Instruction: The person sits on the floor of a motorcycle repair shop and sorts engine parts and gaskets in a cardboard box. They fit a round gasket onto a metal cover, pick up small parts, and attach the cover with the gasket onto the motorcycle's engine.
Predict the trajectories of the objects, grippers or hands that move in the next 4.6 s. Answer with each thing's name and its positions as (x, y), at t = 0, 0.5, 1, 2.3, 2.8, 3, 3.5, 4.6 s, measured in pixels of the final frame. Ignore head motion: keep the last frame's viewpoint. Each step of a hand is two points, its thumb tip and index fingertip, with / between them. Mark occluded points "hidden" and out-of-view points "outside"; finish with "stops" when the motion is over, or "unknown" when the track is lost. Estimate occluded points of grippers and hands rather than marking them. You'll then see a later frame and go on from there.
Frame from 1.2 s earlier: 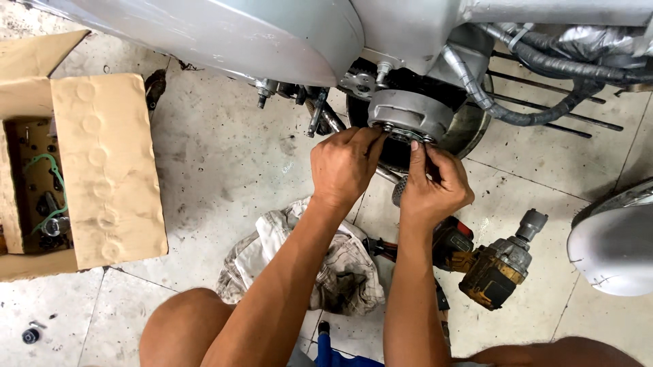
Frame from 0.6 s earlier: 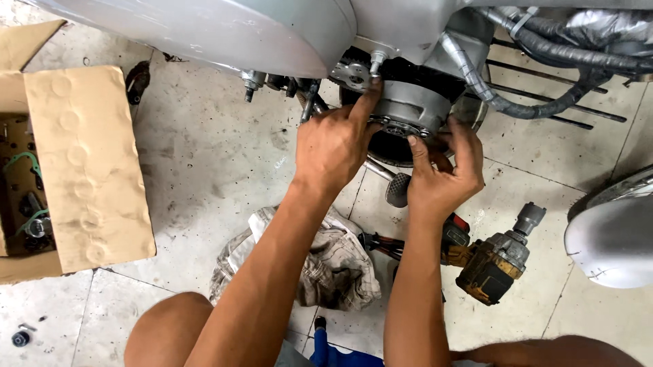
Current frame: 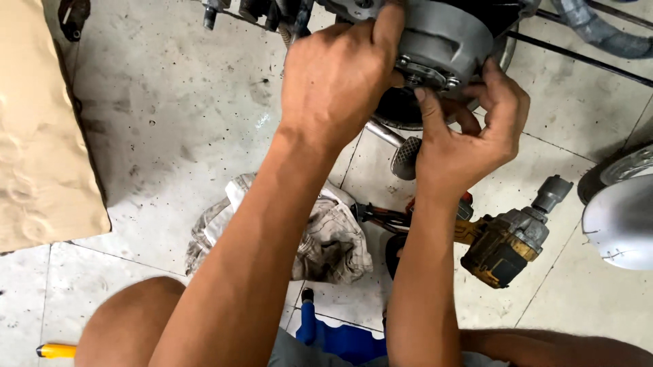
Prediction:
pliers with red and black handles: (382, 217) (382, 217) (382, 217) (367, 218) (363, 267) (340, 318) (333, 236) (345, 206)
left hand: (386, 68)/(378, 24) (376, 75)/(361, 22) (375, 88)/(361, 38) (346, 101)/(332, 80) (345, 81)/(330, 20) (352, 86)/(344, 27) (346, 84)/(348, 38) (347, 83)/(351, 40)
right hand: (418, 82)/(485, 65) (411, 120)/(507, 49) (397, 81)/(467, 50) (375, 230)/(383, 216) (367, 288)/(368, 258) (322, 288)/(322, 289) (314, 223)/(310, 225) (331, 170)/(342, 178)

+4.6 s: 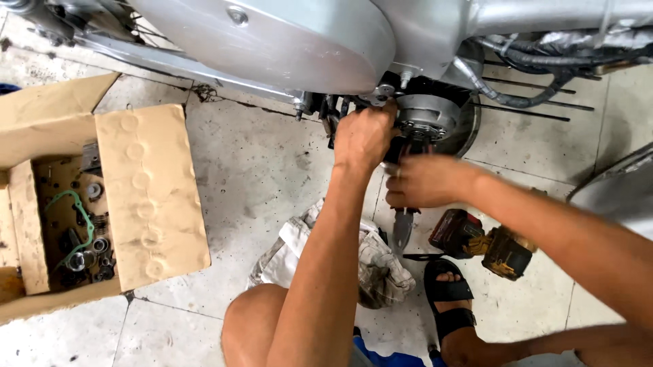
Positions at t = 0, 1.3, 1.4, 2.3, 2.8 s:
pliers with red and black handles: (405, 208) (374, 264) stops
left hand: (391, 134)/(390, 109) (413, 170)/(417, 159) (422, 163)/(417, 156) (421, 139)/(425, 142) (390, 132)/(391, 140)
right hand: (392, 185)/(398, 192) (397, 282)/(400, 258) (429, 285)/(427, 259) outside outside

